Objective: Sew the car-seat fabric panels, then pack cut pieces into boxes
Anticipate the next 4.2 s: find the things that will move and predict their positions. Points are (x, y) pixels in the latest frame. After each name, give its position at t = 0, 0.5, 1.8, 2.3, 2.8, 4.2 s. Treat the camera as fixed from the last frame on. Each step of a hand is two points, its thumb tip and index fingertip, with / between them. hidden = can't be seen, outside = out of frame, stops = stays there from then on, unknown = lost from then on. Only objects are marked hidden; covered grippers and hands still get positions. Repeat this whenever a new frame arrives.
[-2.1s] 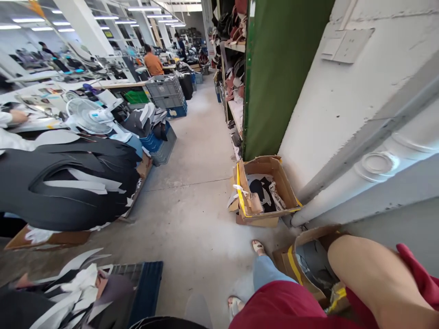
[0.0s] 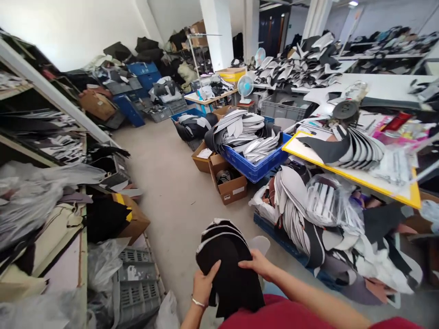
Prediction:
stack of black stitched seat panels: (229, 270) (232, 196) (183, 155) (201, 155) (204, 188) (229, 197)
small black and light grey fabric pieces: (259, 246) (183, 225) (173, 155) (188, 153) (198, 152) (223, 177)
left hand: (219, 263)/(218, 258) (175, 229)/(172, 230) (174, 152)/(174, 154) (184, 153)/(185, 152) (195, 153)/(196, 152) (220, 177)/(220, 178)
right hand: (241, 265)/(239, 261) (235, 194)/(236, 196) (189, 154)/(190, 155) (205, 153)/(205, 155) (203, 189)/(201, 192) (227, 195)/(227, 201)

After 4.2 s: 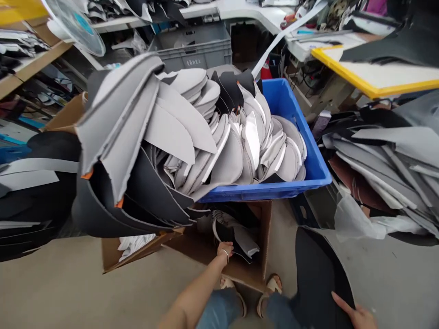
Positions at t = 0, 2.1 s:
stack of black stitched seat panels: (321, 279) (369, 207)
left hand: (233, 243)/(232, 246) (217, 239)/(217, 240)
right hand: (328, 286)/(324, 287) (366, 206)/(387, 201)

